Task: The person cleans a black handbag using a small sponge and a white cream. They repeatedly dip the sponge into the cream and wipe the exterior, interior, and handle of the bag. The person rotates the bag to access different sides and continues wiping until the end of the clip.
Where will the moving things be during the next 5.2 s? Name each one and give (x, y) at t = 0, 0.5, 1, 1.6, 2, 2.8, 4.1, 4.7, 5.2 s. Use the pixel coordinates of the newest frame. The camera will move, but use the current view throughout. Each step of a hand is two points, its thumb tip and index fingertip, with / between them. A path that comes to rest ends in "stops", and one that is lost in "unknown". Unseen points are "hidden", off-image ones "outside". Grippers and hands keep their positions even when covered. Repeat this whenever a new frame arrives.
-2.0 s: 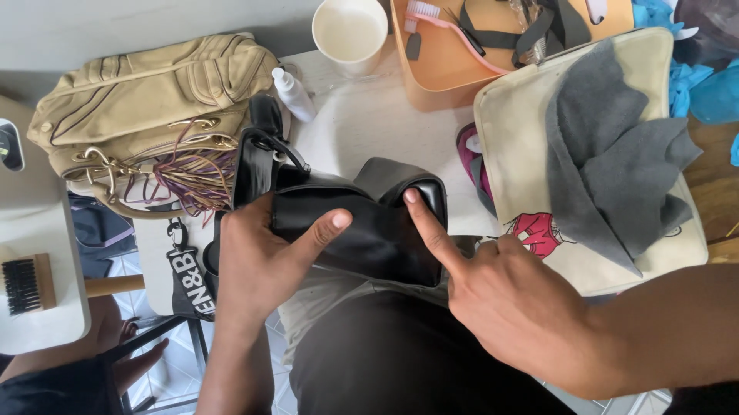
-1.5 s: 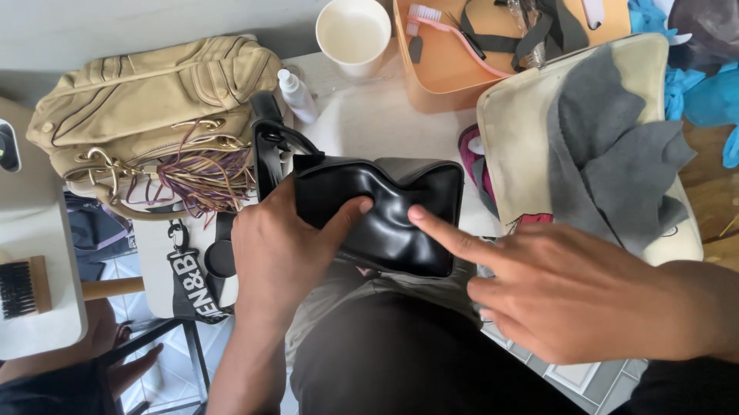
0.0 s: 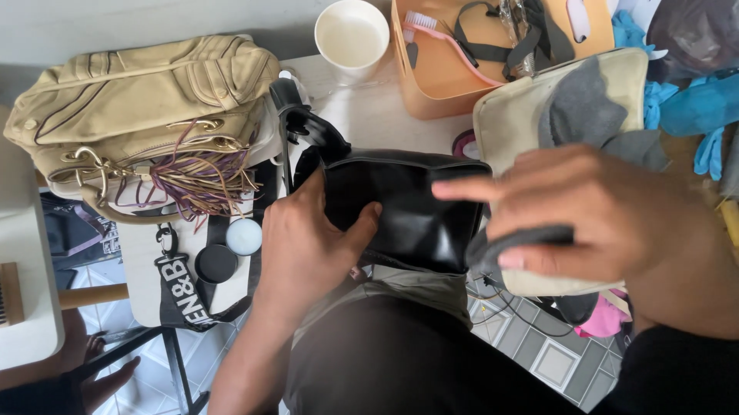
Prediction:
black leather handbag: (381, 202) (398, 203) (390, 187) (406, 194) (407, 196) (409, 185) (406, 190) (399, 178) (398, 180)
small dark grey sponge: (508, 244) (497, 269) (394, 216) (449, 265) (436, 263) (425, 236) (479, 258) (513, 186) (492, 188)
left hand: (374, 206)/(324, 214) (397, 209)/(359, 208) (368, 181)/(360, 203) (331, 227)/(419, 181) (306, 228)/(414, 159) (383, 247)/(406, 148) (362, 238)/(421, 202) (388, 241)/(421, 184) (423, 248)/(450, 184)
right hand: (508, 257)/(503, 257) (482, 276)/(518, 269) (412, 215)/(399, 221) (489, 270)/(448, 277) (457, 267)/(428, 259) (440, 264)/(423, 255) (509, 267)/(491, 256) (511, 201)/(496, 186) (497, 177)/(491, 158)

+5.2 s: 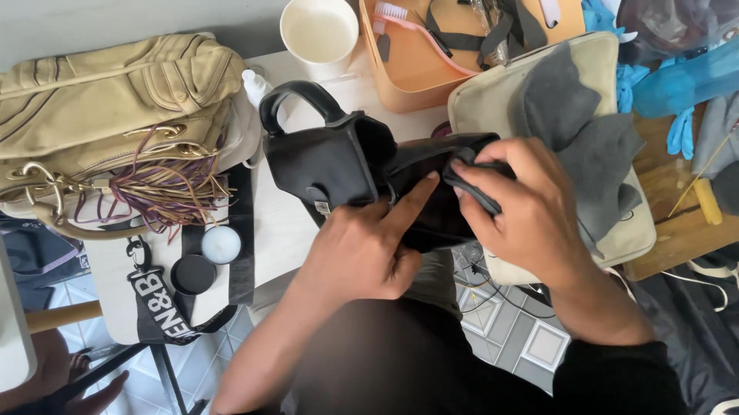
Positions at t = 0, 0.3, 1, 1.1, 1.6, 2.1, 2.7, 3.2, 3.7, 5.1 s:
black leather handbag: (375, 179) (375, 179) (382, 188) (381, 190) (387, 190) (377, 225) (314, 180) (344, 185) (348, 188) (346, 167)
small dark grey sponge: (471, 182) (467, 194) (449, 199) (431, 205) (456, 202) (485, 217) (364, 295) (396, 252) (412, 219) (427, 200)
left hand: (405, 248)/(429, 180) (436, 253)/(436, 221) (398, 265)/(436, 223) (389, 265)/(426, 228) (384, 258)/(387, 250) (307, 230)/(312, 245) (255, 254)/(219, 165) (302, 258)/(273, 195) (370, 288)/(306, 259) (274, 251)/(300, 200)
right hand: (475, 171)/(468, 152) (456, 185)/(448, 166) (468, 203)/(457, 206) (440, 207)/(428, 217) (479, 207)/(456, 200) (497, 225)/(481, 213) (379, 301)/(357, 291) (408, 260)/(388, 244) (426, 212)/(407, 199) (433, 193)/(424, 179)

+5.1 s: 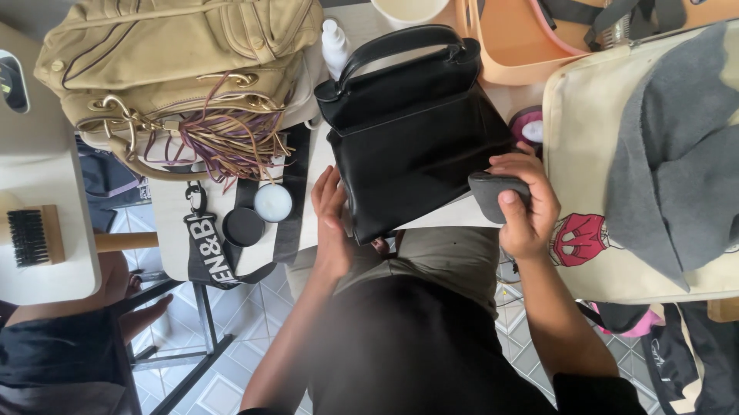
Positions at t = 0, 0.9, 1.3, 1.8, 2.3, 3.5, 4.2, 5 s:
black leather handbag: (413, 144) (406, 154) (403, 162) (411, 151) (393, 165) (414, 166) (418, 158) (413, 157)
small dark grey sponge: (497, 195) (472, 170) (454, 152) (369, 217) hidden (396, 216) (379, 203) (360, 193)
left hand: (326, 222)/(356, 171) (338, 178)/(340, 170) (353, 176)/(350, 174) (375, 243)/(355, 197) (368, 241)/(343, 206) (389, 239)/(364, 188) (389, 242)/(362, 185) (384, 244)/(333, 188)
right hand: (506, 188)/(497, 170) (482, 161)/(474, 152) (459, 143)/(461, 131) (368, 230)/(364, 203) (269, 202)/(271, 202) (401, 223)/(395, 219) (374, 225)/(373, 212) (371, 202)/(358, 197)

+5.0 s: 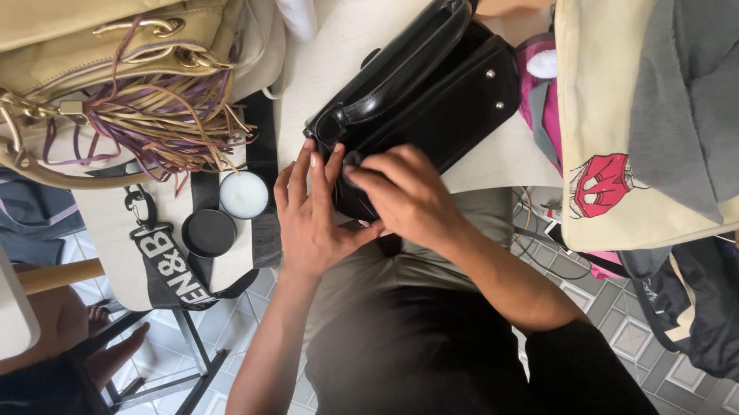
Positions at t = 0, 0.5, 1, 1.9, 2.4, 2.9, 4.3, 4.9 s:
small dark grey sponge: (352, 163) (390, 124) (379, 131) (365, 138) (382, 207) (420, 209) (396, 215) (481, 123)
left hand: (389, 220)/(319, 159) (394, 217)/(316, 156) (392, 219)/(315, 153) (392, 219)/(325, 166) (394, 217)/(350, 158) (395, 228)/(349, 154) (398, 234)/(336, 143) (401, 231)/(338, 144)
right hand: (367, 172)/(350, 167) (400, 126)/(392, 119) (383, 130)/(369, 116) (375, 152)/(365, 148) (390, 208)/(376, 212) (428, 218)/(413, 205) (409, 220)/(394, 212) (484, 138)/(487, 111)

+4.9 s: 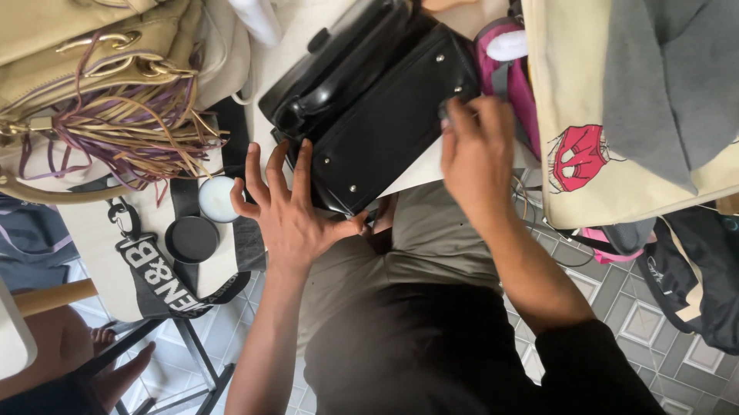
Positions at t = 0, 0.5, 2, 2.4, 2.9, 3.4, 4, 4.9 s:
black leather handbag: (369, 110) (359, 97) (361, 92) (349, 107) (353, 123) (379, 147) (382, 120) (398, 158)
small dark grey sponge: (446, 112) (397, 108) (463, 68) (409, 70) (433, 77) (456, 132) (472, 136) (482, 183)
left hand: (374, 222)/(306, 143) (371, 216)/(303, 146) (399, 191)/(373, 111) (389, 207)/(378, 128) (396, 191)/(415, 159) (387, 243)/(316, 174) (393, 219)/(378, 221) (345, 214)/(328, 187)
right hand: (451, 125)/(451, 99) (399, 127)/(390, 111) (467, 72)/(463, 50) (408, 92)/(399, 83) (438, 82)/(430, 71) (459, 139)/(435, 130) (473, 140)/(446, 127) (479, 183)/(463, 178)

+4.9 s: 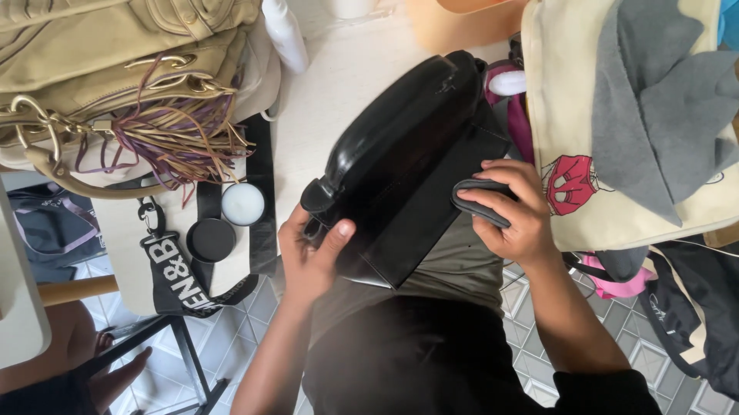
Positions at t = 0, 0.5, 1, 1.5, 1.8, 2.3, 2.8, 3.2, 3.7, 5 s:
black leather handbag: (404, 173) (428, 192) (423, 184) (415, 180) (417, 182) (406, 167) (411, 168) (399, 163) (416, 173) (405, 164)
small dark grey sponge: (479, 201) (453, 210) (499, 184) (507, 155) (409, 300) (412, 287) (415, 275) (413, 288) (411, 305) (392, 260)
left hand: (353, 221)/(340, 196) (377, 248)/(369, 230) (369, 248)/(362, 236) (360, 243)/(356, 248) (359, 244)/(356, 252) (341, 232)/(339, 236) (349, 240)/(349, 246) (329, 236)/(333, 246) (354, 242)/(351, 253) (343, 235)/(336, 238)
right hand: (476, 200)/(462, 195) (453, 228)/(436, 213) (496, 184)/(491, 161) (507, 156)/(503, 135) (417, 298)/(404, 296) (394, 280)/(380, 286) (411, 276)/(402, 281) (374, 268)/(357, 267) (414, 295)/(400, 307) (390, 257)/(377, 254)

